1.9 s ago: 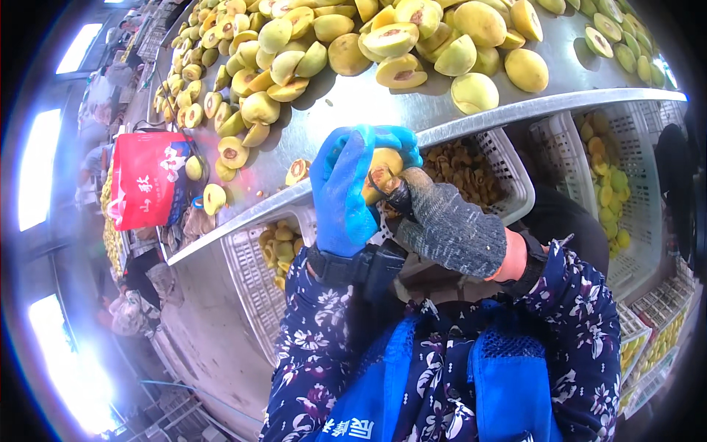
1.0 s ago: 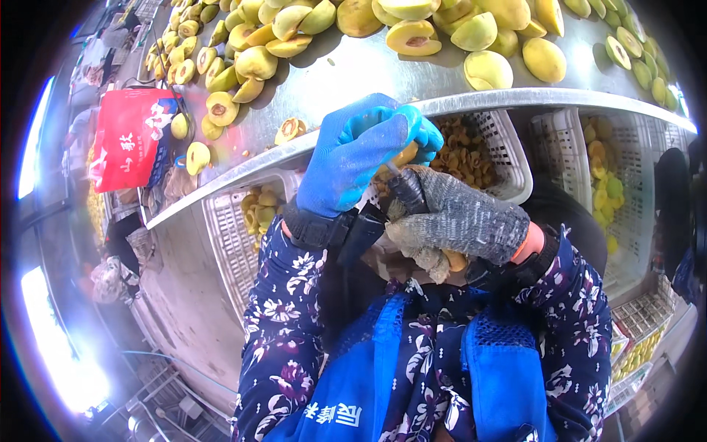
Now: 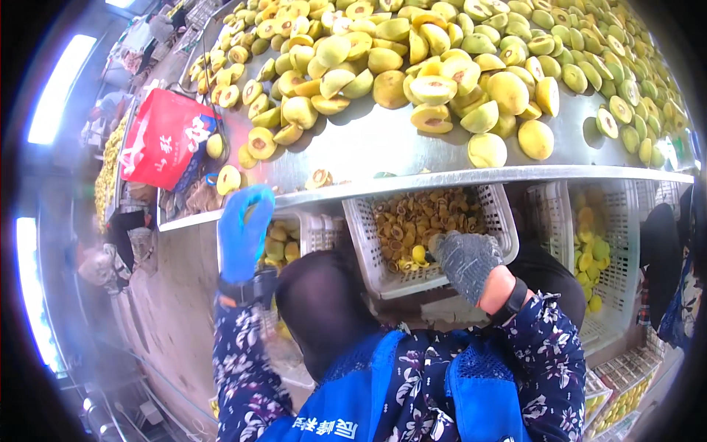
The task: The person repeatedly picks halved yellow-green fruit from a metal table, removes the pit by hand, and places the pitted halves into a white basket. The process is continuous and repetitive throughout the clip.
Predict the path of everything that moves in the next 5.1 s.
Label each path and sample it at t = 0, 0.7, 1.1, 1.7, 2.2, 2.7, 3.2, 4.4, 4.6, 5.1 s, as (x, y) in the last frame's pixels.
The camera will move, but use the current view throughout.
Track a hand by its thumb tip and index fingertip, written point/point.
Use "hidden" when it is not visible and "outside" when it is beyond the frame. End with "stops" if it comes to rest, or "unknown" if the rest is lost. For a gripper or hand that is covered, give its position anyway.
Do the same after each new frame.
pitting knife with loop blade: (432, 254) (426, 239) (434, 222) (434, 186) (421, 191) (409, 202) (403, 205) (407, 228) (407, 238) (408, 250)
yellow peach half: (433, 90) (451, 94) (402, 94) (412, 170) (412, 173) (408, 179) (399, 184) (410, 203) (409, 211) (407, 221)
left hand: (267, 202)/(267, 193) (452, 115)/(434, 88) (402, 108)/(397, 85) (379, 146)/(408, 145) (399, 151)/(412, 131) (370, 145)/(407, 136) (347, 148)/(403, 141) (392, 166)/(420, 175) (414, 182)/(429, 191) (422, 198)/(434, 201)
right hand: (449, 258)/(444, 251) (442, 245)/(441, 238) (435, 238)/(439, 214) (426, 208)/(434, 184) (414, 205)/(423, 188) (401, 209)/(410, 193) (404, 226)/(408, 200) (397, 247)/(402, 220) (396, 257)/(401, 239) (393, 281)/(386, 250)

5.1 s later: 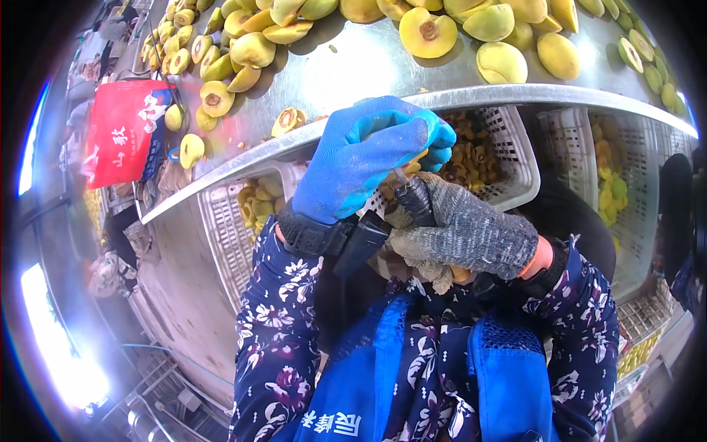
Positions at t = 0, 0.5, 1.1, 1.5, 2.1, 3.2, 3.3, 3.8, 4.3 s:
pitting knife with loop blade: (412, 198) (422, 204) (423, 210) (431, 184) (505, 77) (402, 131) (401, 137) (399, 156) (409, 175)
yellow peach half: (428, 32) (428, 32) (428, 32) (436, 35) (444, 58) (386, 104) (389, 109) (407, 123) (421, 146)
left hand: (424, 126)/(441, 130) (412, 110)/(450, 114) (240, 153)/(219, 127) (426, 40)/(417, 16) (438, 65)/(431, 41) (335, 68)/(390, 67) (332, 72)/(391, 70) (355, 87)/(393, 86) (417, 108)/(424, 116)
right hand: (396, 243)/(383, 199) (414, 265)/(399, 246) (440, 213)/(436, 208) (454, 194)/(450, 185) (479, 99)/(491, 74) (402, 152)/(404, 119) (400, 155)/(402, 122) (400, 182)/(407, 146) (400, 201)/(402, 160)

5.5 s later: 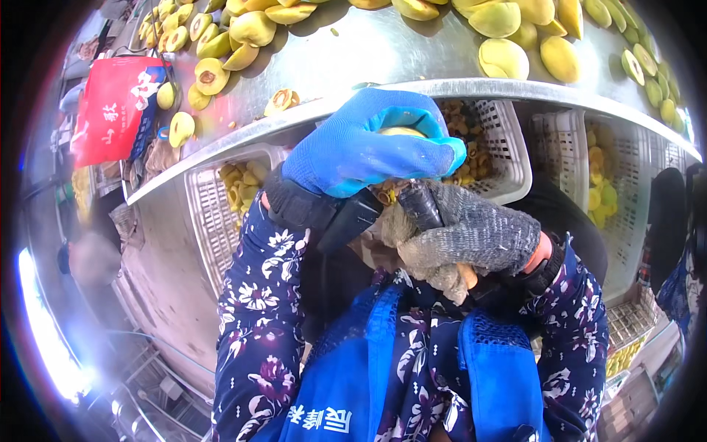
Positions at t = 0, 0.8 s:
pitting knife with loop blade: (418, 203) (431, 189)
left hand: (456, 154)/(444, 156) (208, 153)/(198, 139)
right hand: (408, 254)/(401, 237) (451, 193)/(446, 188)

